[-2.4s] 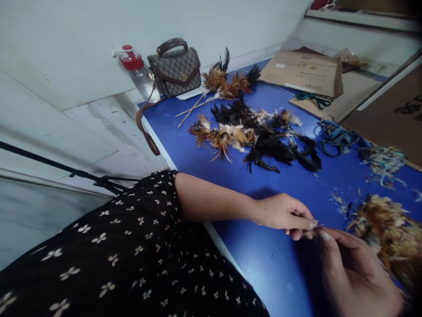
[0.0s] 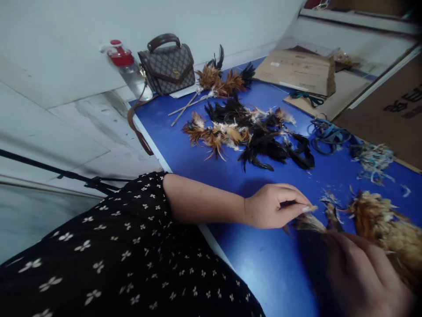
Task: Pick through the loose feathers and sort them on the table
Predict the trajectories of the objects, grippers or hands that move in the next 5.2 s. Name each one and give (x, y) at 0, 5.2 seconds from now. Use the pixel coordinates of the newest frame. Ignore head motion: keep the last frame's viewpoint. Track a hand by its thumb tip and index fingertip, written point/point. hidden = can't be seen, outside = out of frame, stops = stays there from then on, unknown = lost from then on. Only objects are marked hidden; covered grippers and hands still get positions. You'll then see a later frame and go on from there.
small bunch of brown feathers: (305, 217) (289, 218)
left hand: (314, 213)/(311, 215) (322, 220)/(308, 222)
right hand: (326, 246)/(328, 232) (325, 248)/(325, 242)

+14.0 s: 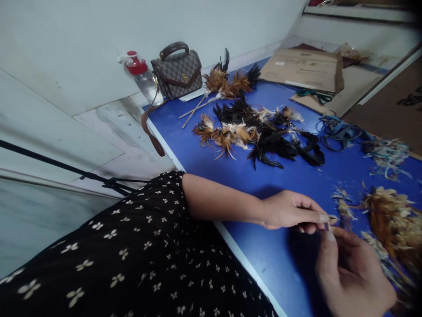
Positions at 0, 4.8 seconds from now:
small bunch of brown feathers: (328, 222) (311, 266)
left hand: (345, 226)/(326, 223) (332, 266)/(323, 241)

